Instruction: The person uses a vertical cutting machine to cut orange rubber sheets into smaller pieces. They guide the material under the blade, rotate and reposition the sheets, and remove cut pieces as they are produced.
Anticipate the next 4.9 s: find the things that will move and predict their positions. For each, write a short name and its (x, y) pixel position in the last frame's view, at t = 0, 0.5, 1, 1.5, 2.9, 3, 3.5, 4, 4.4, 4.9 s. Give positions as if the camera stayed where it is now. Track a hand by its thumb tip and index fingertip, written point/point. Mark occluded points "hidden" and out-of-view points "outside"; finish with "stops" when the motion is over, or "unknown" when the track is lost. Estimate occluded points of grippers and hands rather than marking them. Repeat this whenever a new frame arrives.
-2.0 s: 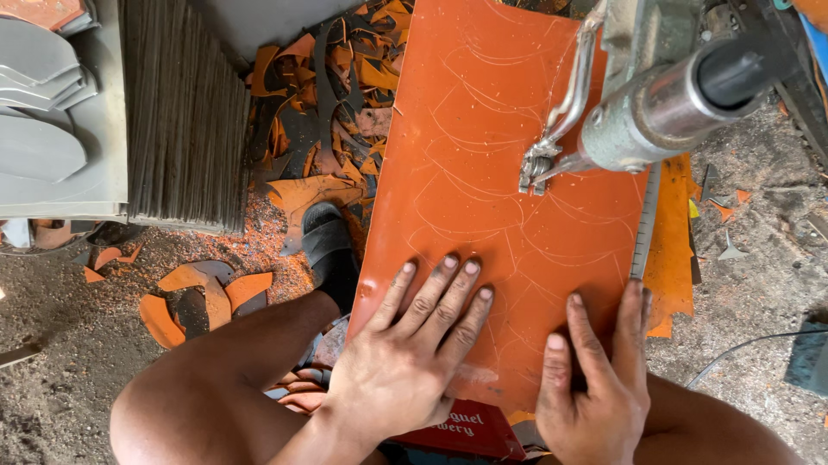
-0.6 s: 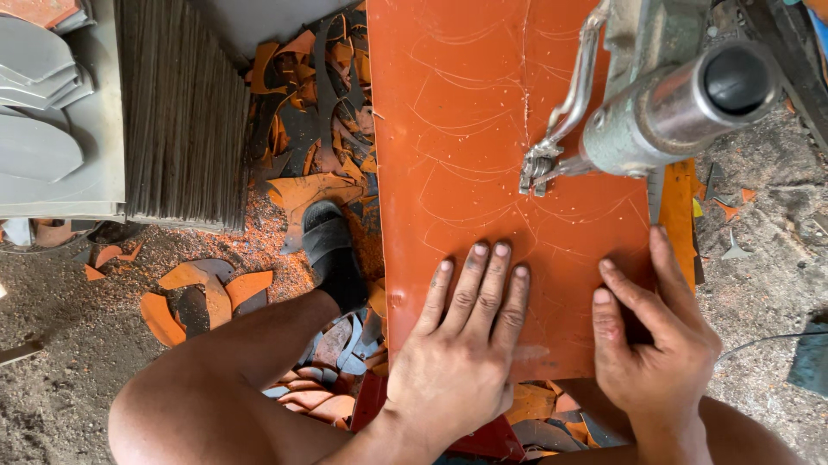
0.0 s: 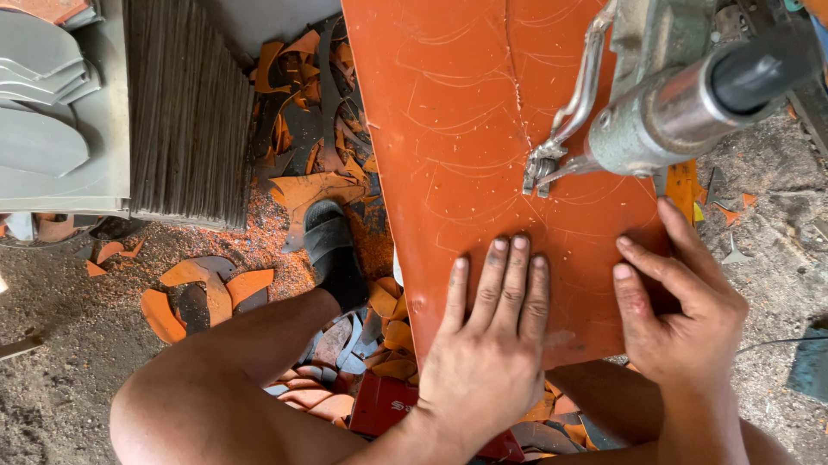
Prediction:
orange rubber sheet with traced patterns: (507, 161) (517, 154) (518, 146) (528, 133) (525, 108) (524, 108) (500, 101) (525, 86) (545, 92) (540, 117)
left hand: (546, 326)/(531, 258) (513, 359)/(509, 241) (527, 333)/(497, 216) (515, 308)/(499, 218) (536, 257)/(501, 177) (534, 255)/(499, 172) (567, 261)/(493, 165) (555, 276)/(498, 160) (498, 221)/(507, 149) (488, 189)/(508, 133)
right hand: (618, 262)/(629, 241) (590, 282)/(606, 255) (574, 268)/(597, 254) (575, 268)/(594, 256) (614, 205)/(631, 169) (613, 201)/(629, 169) (622, 182)/(621, 176) (619, 187)/(625, 149) (596, 200)/(630, 141) (587, 204)/(589, 186)

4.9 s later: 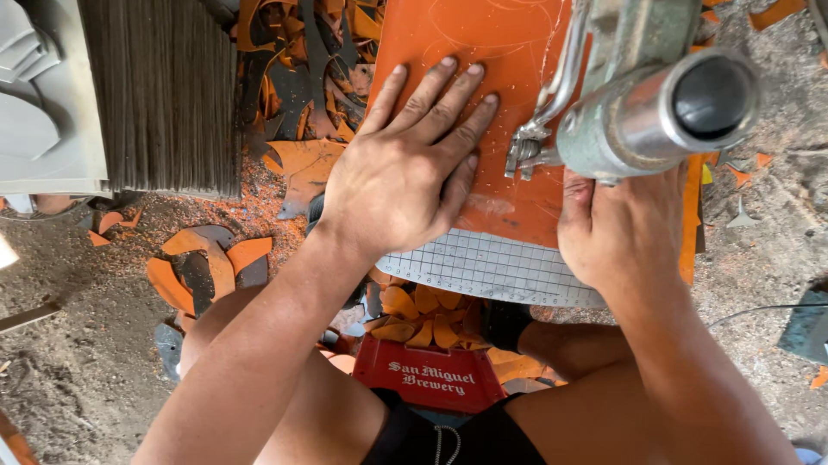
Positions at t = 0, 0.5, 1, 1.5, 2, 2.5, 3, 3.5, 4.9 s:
orange rubber sheet with traced patterns: (524, 78) (503, 96) (509, 93) (520, 91) (512, 77) (520, 58) (517, 56) (510, 56) (505, 46)
left hand: (467, 159)/(487, 97) (471, 158)/(473, 92) (473, 150)/(477, 81) (475, 119)/(486, 51) (477, 100)/(446, 3) (453, 51)/(382, 26) (439, 25)/(388, 7) (393, 75)/(370, 77) (435, 116)/(381, 32)
right hand: (577, 173)/(579, 153) (579, 159)/(586, 101) (592, 145)/(598, 109) (587, 125)/(595, 87) (590, 110)/(596, 72) (662, 25)/outside (655, 18)/outside (646, 14)/outside (590, 133)/(608, 67)

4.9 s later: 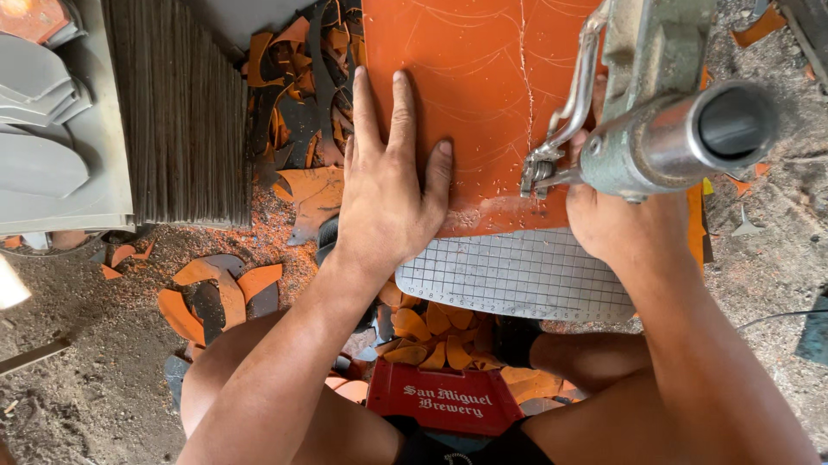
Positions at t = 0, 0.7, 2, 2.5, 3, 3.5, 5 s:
orange rubber sheet with traced patterns: (505, 84) (488, 99) (384, 106) (370, 120) (379, 109) (373, 131) (367, 173)
left hand: (443, 147)/(393, 74) (448, 184)/(386, 117) (459, 317)/(450, 192) (474, 319)/(480, 198) (471, 316)/(485, 206) (501, 317)/(488, 203) (563, 287)/(503, 179)
right hand: (584, 158)/(598, 101) (577, 165)/(583, 141) (547, 57)/(532, 33) (525, 63)/(527, 45) (545, 79)/(547, 59) (534, 48)/(535, 44) (579, 286)/(580, 227)

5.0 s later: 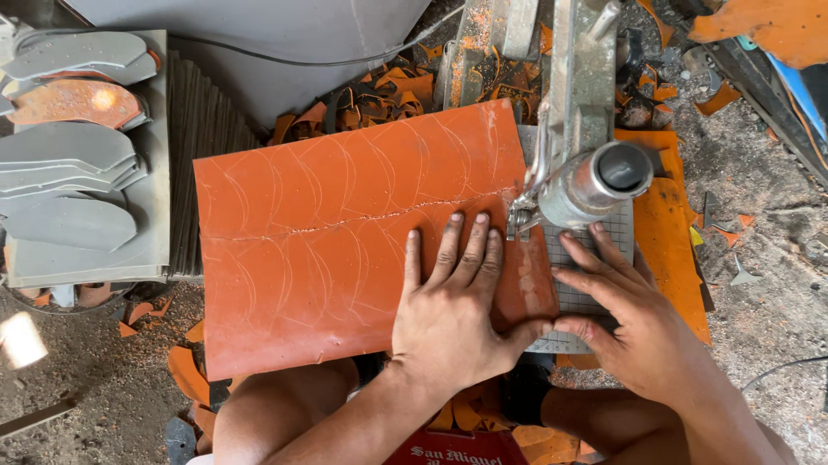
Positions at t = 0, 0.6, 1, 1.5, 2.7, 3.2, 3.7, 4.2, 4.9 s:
orange rubber sheet with traced patterns: (369, 232) (364, 243) (355, 246) (357, 245) (351, 238) (354, 195) (370, 153) (402, 78) (456, 77)
wide orange rubber strip: hidden hidden hidden hidden hidden hidden hidden (351, 178) (314, 192)
left hand: (543, 330)/(485, 235) (509, 360)/(490, 262) (492, 340)/(480, 271) (501, 317)/(484, 253) (518, 277)/(473, 202) (521, 283)/(476, 180) (517, 268)/(484, 154) (511, 267)/(485, 138) (331, 173)/(281, 165)
right hand: (561, 330)/(557, 276) (586, 312)/(553, 274) (561, 301)/(543, 286) (559, 283)/(546, 272) (557, 244)/(556, 223) (559, 235)/(549, 215) (552, 230)/(545, 222) (558, 220)/(559, 222) (547, 198)/(551, 175)

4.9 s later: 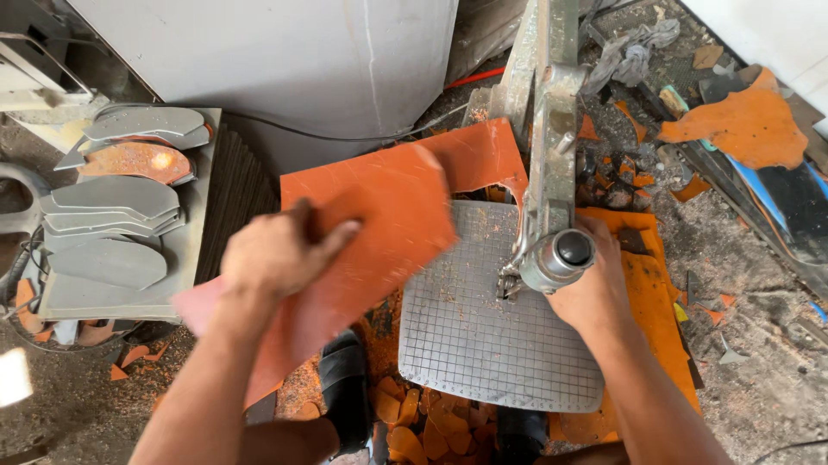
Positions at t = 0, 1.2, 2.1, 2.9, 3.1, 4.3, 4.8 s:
orange rubber sheet with traced patterns: (459, 158) (453, 181) (469, 155) (427, 464) outside (446, 416) (425, 419)
wide orange rubber strip: (343, 252) (602, 409) hidden (644, 315) stops
small orange rubber offcut: hidden hidden hidden hidden hidden (531, 295) (568, 293)
left hand: (352, 234)/(309, 225) (539, 364)/(521, 374) (431, 175)/(422, 178) outside outside (405, 442)/(410, 450) (378, 464)/(375, 459)
right hand: (539, 260)/(542, 240) (529, 260)/(531, 223) (607, 188)/(603, 164) (546, 423)/(550, 384) (533, 385)/(533, 363) (542, 315)/(541, 304) (576, 329)/(585, 295)

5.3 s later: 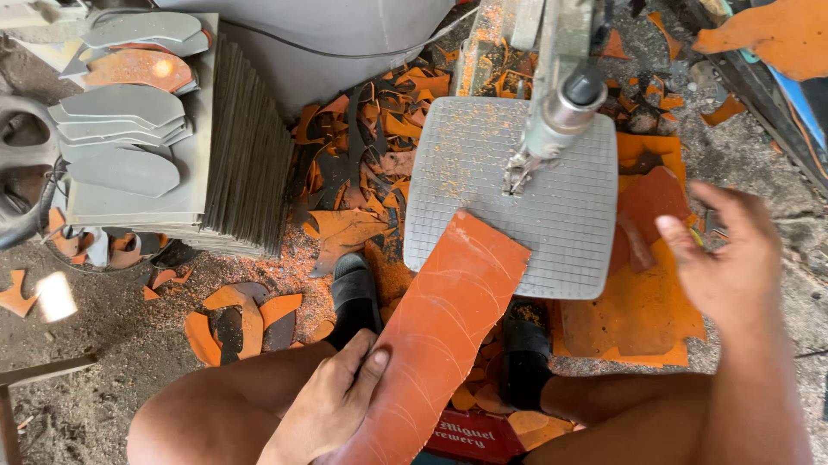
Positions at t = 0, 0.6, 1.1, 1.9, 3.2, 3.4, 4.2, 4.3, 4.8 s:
orange rubber sheet with traced patterns: (433, 338) (527, 365) (668, 308) (450, 264) (365, 209) (367, 197) (363, 202) (362, 204) (364, 243)
left hand: (379, 356)/(374, 366) (471, 318)/(457, 306) (487, 300)/(488, 255) (517, 331)/(474, 232) (448, 237)/(452, 182) (448, 231)/(454, 178) (451, 233)/(455, 180) (451, 234)/(454, 179) (457, 246)/(447, 192)
right hand: (661, 223)/(693, 194) (622, 293)/(634, 268) (787, 306)/(773, 331) outside (424, 305)/(460, 230) (420, 303)/(460, 225) (422, 305)/(463, 226) (423, 306)/(464, 227) (431, 310)/(474, 235)

